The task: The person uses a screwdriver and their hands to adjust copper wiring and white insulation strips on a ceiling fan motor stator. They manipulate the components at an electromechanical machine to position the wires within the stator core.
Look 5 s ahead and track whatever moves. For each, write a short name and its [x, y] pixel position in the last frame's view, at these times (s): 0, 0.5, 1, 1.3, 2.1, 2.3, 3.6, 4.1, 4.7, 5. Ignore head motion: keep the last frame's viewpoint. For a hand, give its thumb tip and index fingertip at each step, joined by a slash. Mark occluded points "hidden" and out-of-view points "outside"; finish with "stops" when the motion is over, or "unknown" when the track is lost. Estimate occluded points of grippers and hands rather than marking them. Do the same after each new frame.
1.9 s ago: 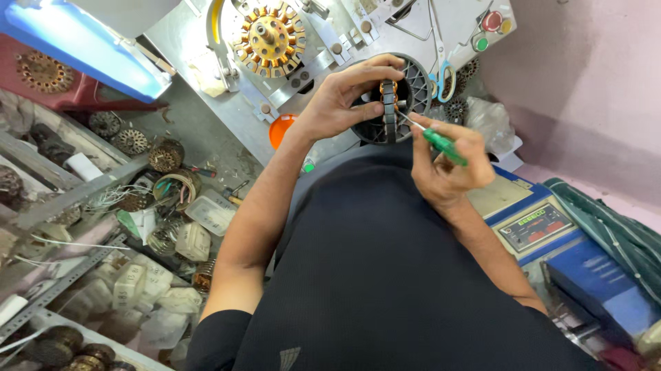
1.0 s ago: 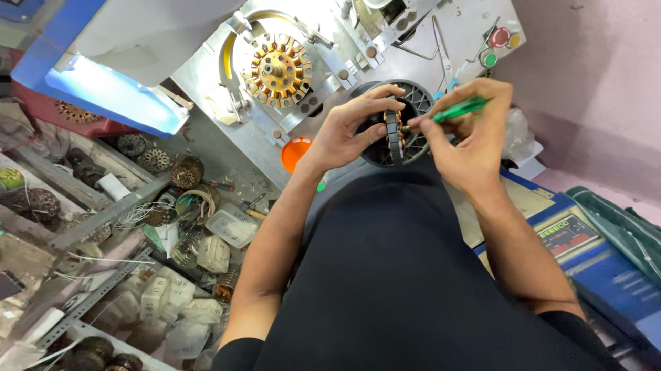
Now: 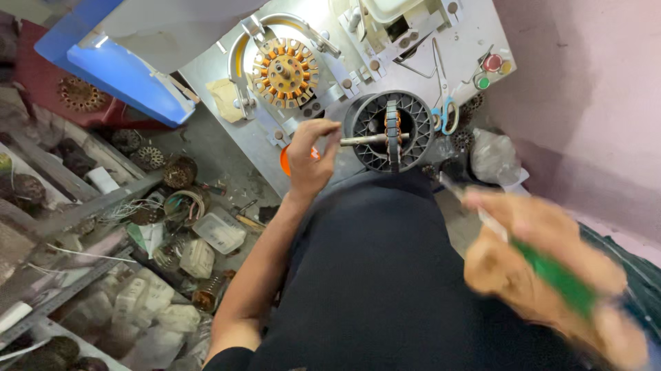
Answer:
green-handled screwdriver: [527, 253] [357, 248] [384, 211] [397, 194] [420, 204] [416, 195] [433, 176] [427, 175] [422, 166] [441, 149]
copper-wound stator with shaft: [393, 136] [393, 136] [393, 136] [393, 136] [393, 136] [393, 136] [395, 150] stops
small white insulation strip: hidden hidden [317, 149] [362, 181] [382, 183] [392, 188] [405, 151] [402, 150] [400, 150] hidden
left hand: [337, 133]/[335, 124] [316, 154]/[309, 147] [322, 155]/[315, 146] [352, 186]/[356, 174] [376, 187]/[376, 181] [385, 186]/[389, 181] [391, 156]/[403, 131] [390, 156]/[400, 133] [389, 149]/[398, 134] [388, 157]/[400, 131]
right hand: [467, 193]/[490, 193] [338, 246]/[299, 253] [381, 203]/[370, 180] [367, 188]/[368, 172] [391, 187]/[393, 180] [399, 182]/[400, 177] [410, 156]/[416, 154] [404, 155]/[410, 153] [404, 155]/[404, 149] [410, 156]/[408, 144]

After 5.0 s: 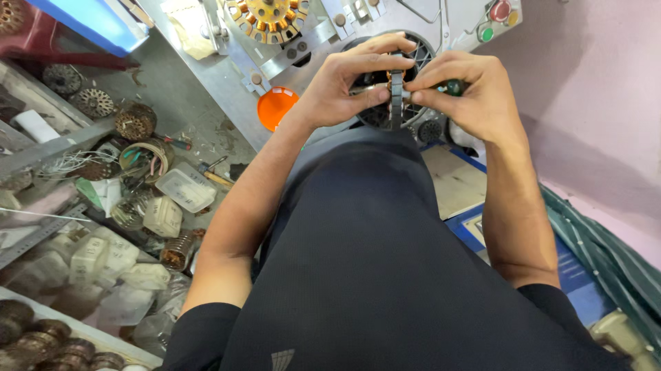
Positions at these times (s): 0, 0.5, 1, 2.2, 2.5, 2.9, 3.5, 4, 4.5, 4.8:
green-handled screwdriver: [451, 89] [455, 81] [483, 73] [457, 98] [469, 89] [445, 94] [510, 100] [498, 104] [431, 143] [429, 145]
copper-wound stator with shaft: [397, 91] [399, 96] [405, 87] [404, 88] [403, 92] [409, 90] [408, 81] stops
small white insulation strip: hidden hidden hidden hidden hidden hidden hidden hidden [358, 128] [389, 135]
left hand: [392, 97]/[408, 65] [392, 102]/[412, 65] [415, 133]/[421, 31] [394, 95]/[413, 60] [391, 94]/[412, 64] [399, 91]/[419, 57] [289, 116]/[282, 105] [289, 121]/[282, 116] [351, 136]/[354, 115] [386, 136]/[385, 106]
right hand: [415, 98]/[415, 82] [414, 99]/[422, 88] [492, 62]/[523, 36] [436, 94]/[489, 89] [447, 86]/[507, 78] [429, 86]/[465, 88] [494, 98]/[555, 84] [478, 99]/[534, 87] [397, 143]/[399, 125] [396, 140]/[405, 130]

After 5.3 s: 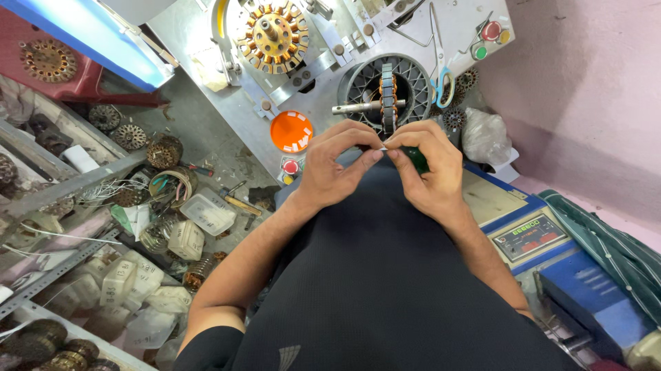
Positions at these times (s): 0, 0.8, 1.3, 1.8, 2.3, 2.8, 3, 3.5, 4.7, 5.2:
green-handled screwdriver: [415, 159] [426, 156] [430, 133] [420, 127] [426, 111] [440, 93] [441, 91] [457, 98] [433, 128] [437, 134]
small white insulation strip: [383, 148] [392, 143] [400, 111] [401, 103] hidden hidden hidden hidden hidden hidden
left hand: [379, 153]/[377, 144] [387, 147]/[384, 137] [382, 112]/[391, 72] [392, 113]/[400, 87] [388, 107]/[400, 87] [389, 117]/[403, 86] [386, 117]/[402, 85] [388, 118]/[407, 76] [387, 121]/[402, 91] [390, 121]/[405, 90]
right hand: [391, 149]/[393, 142] [395, 147]/[402, 138] [406, 115]/[410, 110] [404, 110]/[410, 104] [405, 108]/[407, 100] [408, 113]/[410, 102] [410, 117]/[417, 102] [450, 103]/[462, 62] [415, 121]/[448, 122] [421, 123]/[457, 140]

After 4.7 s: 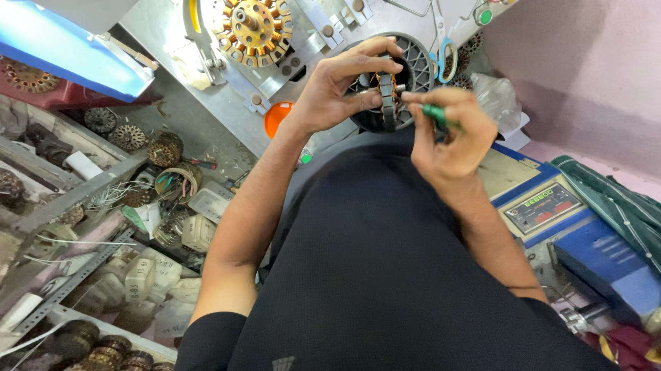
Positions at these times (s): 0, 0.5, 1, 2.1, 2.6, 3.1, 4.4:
green-handled screwdriver: [431, 112] [436, 119] [468, 87] hidden [610, 70] [495, 119] [443, 112]
left hand: [381, 106]/[395, 71] [383, 106]/[398, 70] [379, 100]/[398, 71] [284, 118]/[276, 108] [291, 133]/[288, 125] [293, 128]/[287, 124] [388, 105]/[385, 89]
right hand: [411, 104]/[448, 106] [418, 107]/[458, 126] [441, 87]/[509, 73] [631, 39]/outside [548, 64]/[639, 49] [477, 109]/[520, 74] [419, 97]/[423, 87]

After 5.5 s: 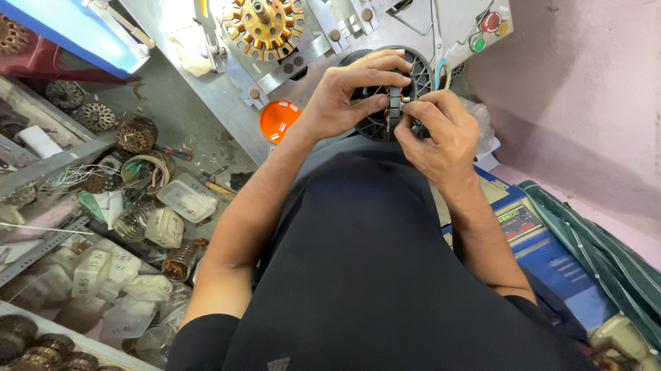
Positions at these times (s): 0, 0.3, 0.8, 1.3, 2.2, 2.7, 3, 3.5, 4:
green-handled screwdriver: [418, 128] [438, 113] [444, 90] [446, 97] [464, 114] [431, 145] [442, 115] [459, 113] [477, 130]
copper-wound stator with shaft: [395, 106] [394, 110] [392, 112] [392, 111] [396, 102] [405, 107] [408, 109] [407, 112] [383, 112]
left hand: [389, 105]/[404, 83] [391, 109]/[405, 84] [392, 120]/[410, 84] [384, 110]/[412, 80] [401, 134]/[410, 65] [390, 112]/[407, 78] [391, 114]/[406, 82] [391, 109]/[410, 82] [361, 108]/[359, 78]
right hand: [407, 113]/[408, 107] [408, 116]/[411, 104] [410, 112]/[415, 99] [412, 113]/[416, 95] [444, 113]/[513, 101] [415, 132]/[456, 160] [420, 112]/[463, 108] [441, 108]/[491, 106] [434, 122]/[481, 128]

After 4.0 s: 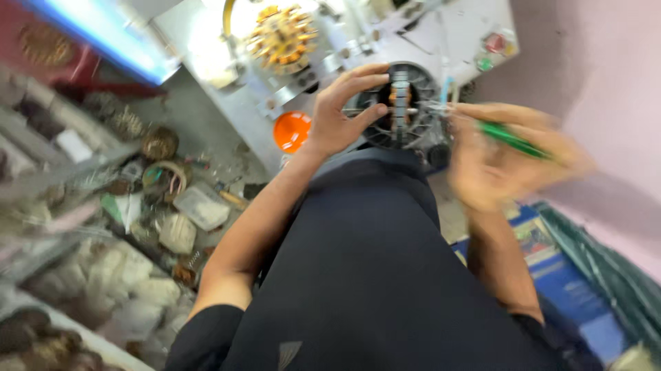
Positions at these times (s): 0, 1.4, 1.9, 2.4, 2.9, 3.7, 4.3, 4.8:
green-handled screwdriver: [490, 129] [395, 164] [408, 155] [431, 126] [429, 121] [423, 116] [422, 109] [446, 92]
copper-wound stator with shaft: [400, 107] [392, 96] [392, 96] [392, 96] [395, 79] [389, 68] [388, 69] [383, 80]
small white insulation strip: hidden [357, 148] [382, 149] [404, 109] [404, 96] [406, 90] hidden hidden
left hand: [381, 110]/[380, 82] [346, 149]/[342, 141] [374, 151]/[376, 143] [335, 91]/[327, 72] [386, 107]/[411, 67] [385, 103]/[402, 71] [392, 93]/[404, 74] [392, 105]/[408, 72]
right hand: [449, 122]/[493, 125] [366, 152]/[369, 142] [389, 145]/[389, 142] [406, 117]/[415, 107] [409, 102]/[417, 95] [406, 99]/[414, 91] [407, 99]/[411, 88] [412, 106]/[419, 95]

